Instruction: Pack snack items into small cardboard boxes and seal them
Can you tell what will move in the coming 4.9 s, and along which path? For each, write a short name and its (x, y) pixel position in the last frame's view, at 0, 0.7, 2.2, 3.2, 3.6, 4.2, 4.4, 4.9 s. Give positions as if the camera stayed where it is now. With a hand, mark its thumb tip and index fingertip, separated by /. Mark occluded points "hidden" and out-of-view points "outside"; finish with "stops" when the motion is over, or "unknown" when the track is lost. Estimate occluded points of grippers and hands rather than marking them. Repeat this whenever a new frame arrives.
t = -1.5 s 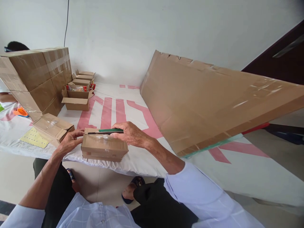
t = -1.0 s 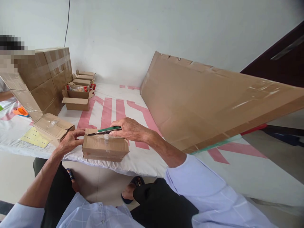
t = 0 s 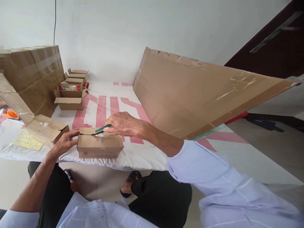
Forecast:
green utility knife: (102, 129) (144, 125) (157, 143) stops
small cardboard box: (100, 143) (102, 141) (103, 142) (103, 141) (102, 142) (103, 145) (105, 140) (105, 140)
white Super Meal snack packet: hidden hidden (103, 136) (103, 136) (99, 136) (105, 129) (101, 121) (98, 106)
left hand: (84, 141)/(87, 132) (85, 141)/(87, 130) (92, 140)/(88, 127) (80, 135)/(83, 130) (87, 139)/(84, 127) (89, 140)/(83, 126) (91, 131)/(90, 119) (87, 115)/(80, 108)
right hand: (107, 129)/(113, 133) (143, 128)/(142, 132) (107, 139)/(108, 121) (120, 132)/(115, 135) (109, 140)/(109, 139) (107, 125)/(115, 129) (106, 114)/(111, 117) (118, 101)/(106, 111)

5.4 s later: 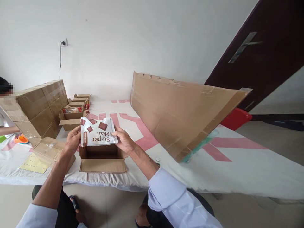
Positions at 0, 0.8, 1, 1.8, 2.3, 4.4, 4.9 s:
small cardboard box: (102, 156) (102, 156) (102, 156) (102, 156) (102, 156) (69, 138) (69, 137)
left hand: (87, 130)/(87, 126) (91, 128)/(87, 124) (93, 127)/(94, 125) (90, 130)/(88, 130) (91, 131)/(89, 131) (60, 147)/(65, 145) (66, 148)/(68, 145)
right hand: (110, 134)/(104, 124) (110, 129)/(105, 122) (105, 119)/(103, 116) unknown

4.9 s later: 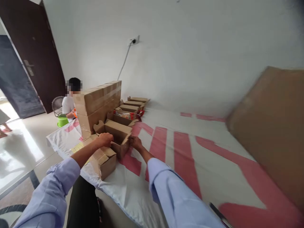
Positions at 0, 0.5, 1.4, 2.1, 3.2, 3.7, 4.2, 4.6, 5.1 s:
green utility knife: (220, 216) (220, 216) outside outside outside outside (213, 213) (239, 213) (172, 192)
small cardboard box: (115, 137) (116, 131) (120, 125) hidden (119, 128) stops
small cardboard box: (103, 161) (103, 161) (103, 161) (103, 161) (139, 182) (144, 186) (161, 196) (164, 198) (170, 212)
left hand: (109, 147)/(112, 144) (113, 138)/(112, 135) (119, 131)/(118, 127) unknown
right hand: (127, 135)/(128, 133) (132, 141)/(131, 139) outside outside outside outside (216, 224)/(206, 218) outside/(230, 221) (181, 195)/(183, 199)

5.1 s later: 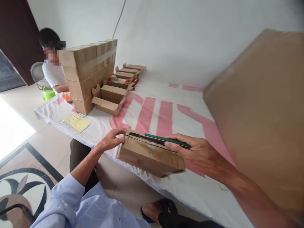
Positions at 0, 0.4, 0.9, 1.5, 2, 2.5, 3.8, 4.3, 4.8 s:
green utility knife: (159, 139) (162, 135) (157, 133) (155, 132) (157, 136) (159, 137) hidden (165, 144) (165, 143)
small cardboard box: (150, 155) (149, 153) (148, 150) (149, 148) (149, 151) (150, 154) (152, 157) stops
small cardboard box: hidden hidden hidden (95, 119) (95, 119) (95, 119) (85, 124) (86, 118) (86, 118)
left hand: (123, 141)/(128, 137) (124, 140)/(129, 135) (129, 139)/(133, 132) (130, 138)/(133, 131) (127, 139)/(132, 132) (124, 141)/(133, 134) (99, 126)/(101, 116) (109, 128)/(112, 127) (125, 138)/(127, 137)
right hand: (162, 142)/(161, 145) (167, 138)/(165, 142) (165, 135)/(160, 138) (160, 134)/(159, 138) (162, 137)/(166, 144) (165, 139)/(165, 145) unknown

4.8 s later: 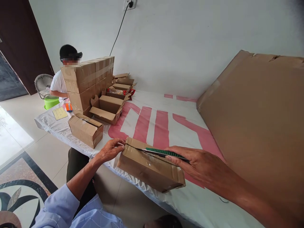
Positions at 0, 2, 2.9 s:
green utility knife: (164, 153) (248, 160) hidden
small cardboard box: (151, 167) hidden (150, 148)
right hand: (168, 154)/(161, 156) (261, 174)/(241, 163) (205, 157)/(179, 147)

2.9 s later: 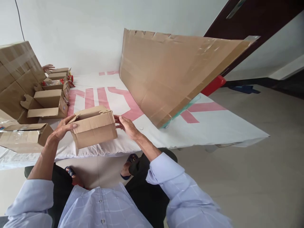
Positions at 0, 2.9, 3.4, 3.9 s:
small cardboard box: (94, 129) (68, 98) (75, 81) (94, 103)
right hand: (119, 117)/(109, 117) (60, 140)/(54, 126) (86, 89)/(79, 81) (115, 104)/(105, 108)

